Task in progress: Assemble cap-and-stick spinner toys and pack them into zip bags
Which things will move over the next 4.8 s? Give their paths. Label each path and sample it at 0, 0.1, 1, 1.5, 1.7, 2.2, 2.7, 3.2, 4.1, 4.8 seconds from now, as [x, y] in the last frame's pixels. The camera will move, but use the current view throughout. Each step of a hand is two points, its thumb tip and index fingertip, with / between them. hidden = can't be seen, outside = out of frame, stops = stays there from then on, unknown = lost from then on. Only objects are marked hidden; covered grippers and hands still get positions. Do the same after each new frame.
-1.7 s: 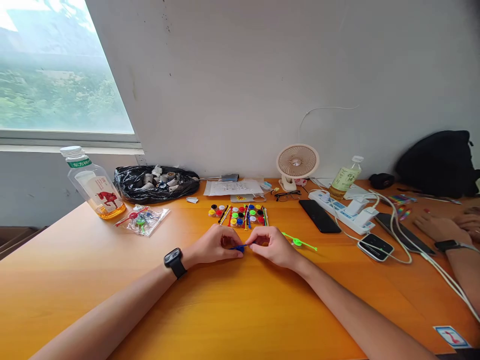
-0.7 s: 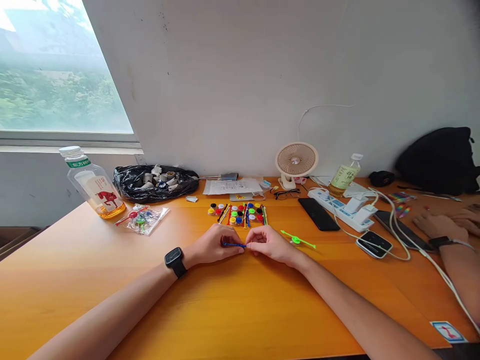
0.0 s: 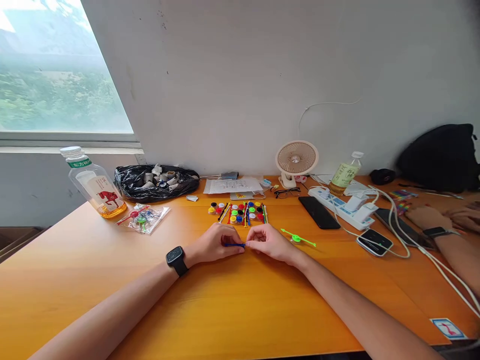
left hand: [246, 250]/[242, 249] [246, 250]/[242, 249] [243, 254]/[242, 251] [243, 259]/[242, 250] [237, 241]/[237, 233] [209, 212]/[211, 205] [222, 218]/[226, 203] [225, 221]/[232, 210] [222, 220]/[225, 223] [210, 207]/[212, 209]
right hand: [245, 245]/[249, 246] [245, 245]/[249, 246] [246, 245]/[250, 246] [246, 236]/[248, 238] [247, 231]/[249, 231] [258, 214]/[263, 230] [254, 219]/[258, 235] [254, 218]/[258, 235] [252, 223]/[255, 238] [250, 226]/[254, 242]

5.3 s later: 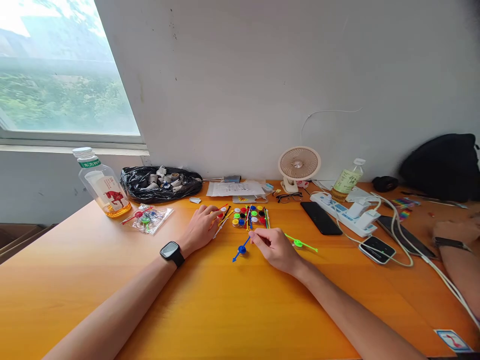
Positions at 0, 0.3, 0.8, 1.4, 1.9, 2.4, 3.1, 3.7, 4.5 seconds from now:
blue cap-and-stick spinner: [242, 250] [242, 250] [242, 249] [265, 247] [281, 247] [299, 249] stops
red arrow stick: [219, 214] [219, 214] [218, 205] [238, 231] [248, 239] [239, 241] [237, 245] [239, 246] [242, 248]
red cap: [220, 214] [220, 214] [227, 226] [236, 240] hidden hidden [241, 249] stops
left hand: [220, 218]/[227, 216] [221, 218]/[222, 218] [219, 214]/[220, 215] [240, 244]/[236, 242] [249, 254]/[245, 250] [245, 251]/[241, 242] [237, 248]/[242, 250] [244, 253]/[241, 250] [245, 260]/[246, 253]
right hand: [250, 234]/[257, 249] [248, 237]/[252, 247] [244, 253]/[236, 248] [265, 247]/[265, 251] [255, 242]/[251, 236] [246, 240]/[247, 245] [243, 246]/[246, 247] [243, 247]/[248, 250] [247, 240]/[250, 242]

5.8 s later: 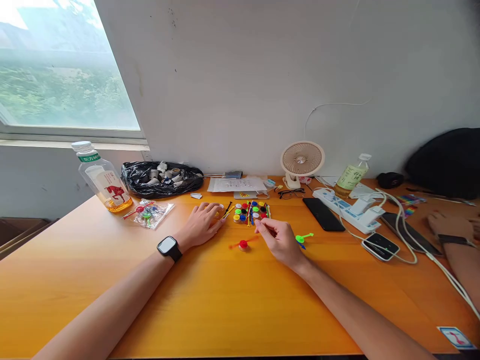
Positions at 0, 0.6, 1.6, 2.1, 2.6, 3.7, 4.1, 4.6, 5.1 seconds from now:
red arrow stick: [243, 243] [243, 243] [243, 243] [243, 243] [243, 243] [243, 243] [243, 243] [243, 243] [252, 239]
red cap: [243, 244] [243, 244] [243, 244] [243, 244] [243, 244] [243, 244] [243, 244] [243, 244] [261, 244]
white arrow stick: hidden hidden hidden hidden hidden [215, 216] [209, 198] [218, 203] [226, 208]
left hand: [224, 220]/[225, 211] [224, 221]/[225, 224] [222, 223]/[219, 224] [223, 220]/[221, 217] [219, 222]/[217, 223] [220, 214]/[221, 215] [209, 206]/[214, 205] [222, 215]/[223, 212] [230, 219]/[229, 219]
right hand: [255, 223]/[259, 238] [254, 224]/[257, 239] [252, 227]/[259, 243] [250, 230]/[263, 245] [250, 232]/[263, 246] [250, 233]/[261, 247] [250, 234]/[262, 248] [248, 237]/[251, 248] [255, 245]/[255, 250]

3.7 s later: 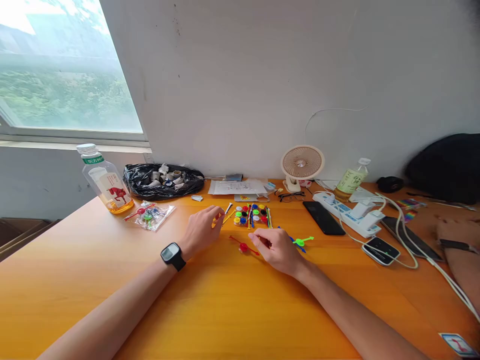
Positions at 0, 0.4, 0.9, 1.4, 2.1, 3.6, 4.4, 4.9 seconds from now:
red arrow stick: [244, 246] [244, 246] [244, 246] [253, 242] hidden hidden hidden hidden
red cap: [244, 248] [244, 248] [244, 248] [262, 247] hidden hidden hidden hidden
white arrow stick: [217, 218] [210, 201] [219, 206] [228, 210] [247, 240] [246, 253] stops
white cap: [220, 211] [220, 211] hidden hidden [246, 254] stops
left hand: [221, 216]/[222, 218] [210, 208]/[215, 208] [223, 218]/[225, 214] [231, 222]/[230, 221] [244, 252]/[245, 254] [247, 262]/[246, 253] [212, 216]/[224, 211] [224, 220]/[230, 217]
right hand: [251, 236]/[262, 250] [251, 237]/[263, 251] [249, 239]/[252, 251] [256, 248]/[256, 253] [248, 241]/[247, 241] [254, 230]/[263, 245] [262, 218]/[268, 247] [260, 220]/[264, 250]

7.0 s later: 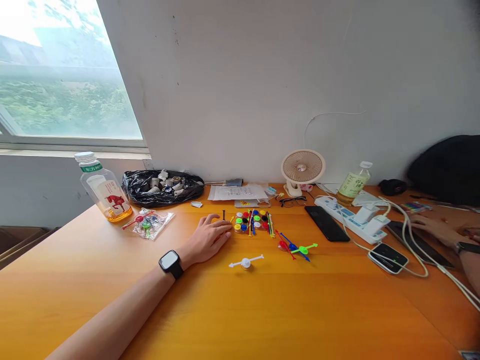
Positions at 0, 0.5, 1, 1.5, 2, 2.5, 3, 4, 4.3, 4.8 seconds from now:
yellow arrow stick: [232, 222] [232, 222] [227, 231] [224, 234] [226, 231] [212, 225] [220, 231] [238, 244] [242, 252] [246, 255]
yellow cap: [217, 229] [217, 229] [217, 229] [217, 229] [217, 229] [217, 229] [214, 231] [245, 257] stops
left hand: [230, 233]/[237, 229] [229, 233]/[236, 231] [226, 232]/[231, 233] [224, 235]/[230, 230] [225, 233]/[227, 236] [215, 222]/[221, 223] [225, 227]/[223, 226] [241, 248]/[244, 247] [236, 256]/[244, 255] [238, 262]/[246, 262]

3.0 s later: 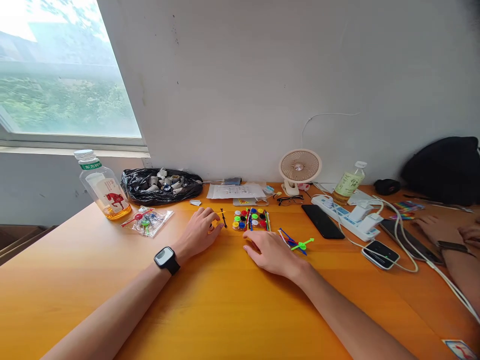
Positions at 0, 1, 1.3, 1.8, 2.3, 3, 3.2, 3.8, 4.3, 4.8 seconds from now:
yellow arrow stick: [218, 228] [236, 241] [240, 249] [243, 252] stops
yellow cap: [212, 228] [242, 253] stops
left hand: [223, 225]/[221, 224] [238, 245]/[242, 244] [234, 253]/[241, 252] [235, 259]/[243, 258] [238, 267]/[241, 258] [212, 218]/[217, 211] [217, 226]/[226, 214] [221, 227]/[230, 223] [221, 226]/[224, 228] [216, 220]/[219, 220]
right hand: [248, 245]/[246, 241] [244, 239]/[246, 244] [250, 252]/[249, 252] [252, 253]/[250, 254] [247, 240]/[248, 241] [255, 218]/[266, 237] [254, 219]/[266, 238] [252, 222]/[264, 240] stops

